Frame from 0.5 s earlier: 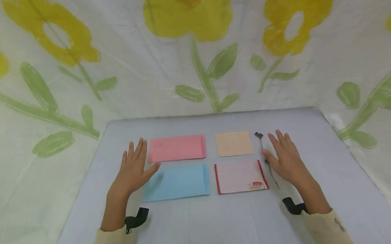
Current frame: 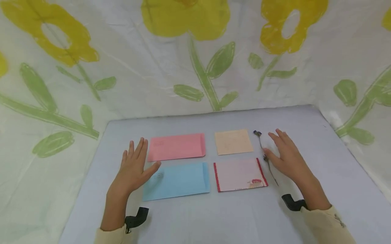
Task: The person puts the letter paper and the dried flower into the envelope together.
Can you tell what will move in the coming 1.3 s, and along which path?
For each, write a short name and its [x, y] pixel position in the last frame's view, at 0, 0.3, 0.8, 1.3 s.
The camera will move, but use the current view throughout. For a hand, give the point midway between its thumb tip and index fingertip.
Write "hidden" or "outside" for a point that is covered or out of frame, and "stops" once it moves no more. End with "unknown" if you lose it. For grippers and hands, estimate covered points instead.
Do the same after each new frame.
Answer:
right hand: [265, 142] [258, 144] [240, 140] [234, 138]

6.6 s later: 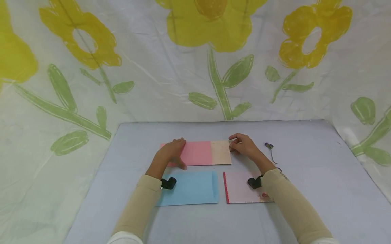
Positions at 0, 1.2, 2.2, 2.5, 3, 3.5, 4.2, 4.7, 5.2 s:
beige letter paper: [221, 152] [218, 153] [216, 153] [216, 153] [214, 153] [213, 153] [213, 154] hidden hidden
right hand: [228, 142] [223, 143] [219, 144] [218, 144] [216, 145] [213, 146] [211, 145] [209, 145] [217, 146]

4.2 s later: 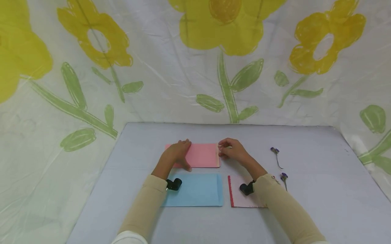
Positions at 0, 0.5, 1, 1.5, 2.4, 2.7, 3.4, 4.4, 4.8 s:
dried purple flower: [276, 154] [276, 154] [276, 154] [276, 154] [275, 148] [277, 147] [264, 151] [248, 153] [241, 153]
right hand: [217, 148] [215, 147] [223, 148] [264, 148] [271, 147] [270, 147] [265, 148] [251, 151] [246, 152]

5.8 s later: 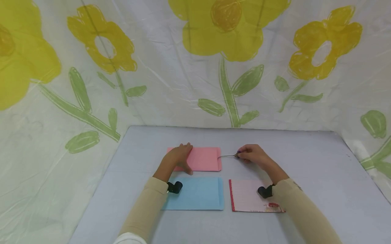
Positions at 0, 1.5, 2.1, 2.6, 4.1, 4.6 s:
dried purple flower: [232, 155] [224, 156] [223, 156] [222, 156] [219, 156] [218, 156]
right hand: [236, 154] [225, 153] [225, 154] [224, 154] [219, 153] [217, 152]

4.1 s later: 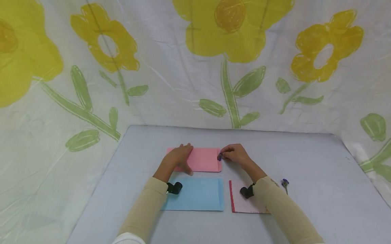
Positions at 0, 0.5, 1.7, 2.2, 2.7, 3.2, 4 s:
right hand: [220, 153] [218, 153] [216, 151] [215, 147] [216, 144] [221, 149] [252, 183]

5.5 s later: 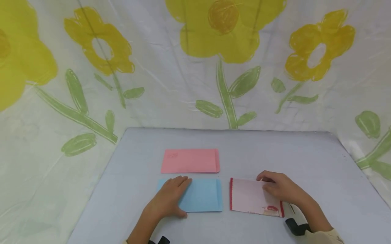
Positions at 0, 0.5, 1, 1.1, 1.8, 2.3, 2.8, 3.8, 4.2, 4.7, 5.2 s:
pale pink letter paper with red edges: [256, 198] [256, 196] [248, 196] [247, 197] [244, 201] [243, 200] [242, 200] [241, 199] [240, 197] stops
right hand: [258, 184] [262, 182] [254, 183] [252, 184] [245, 187] [247, 185] [254, 184] [256, 184] [256, 184] [254, 185] [252, 185]

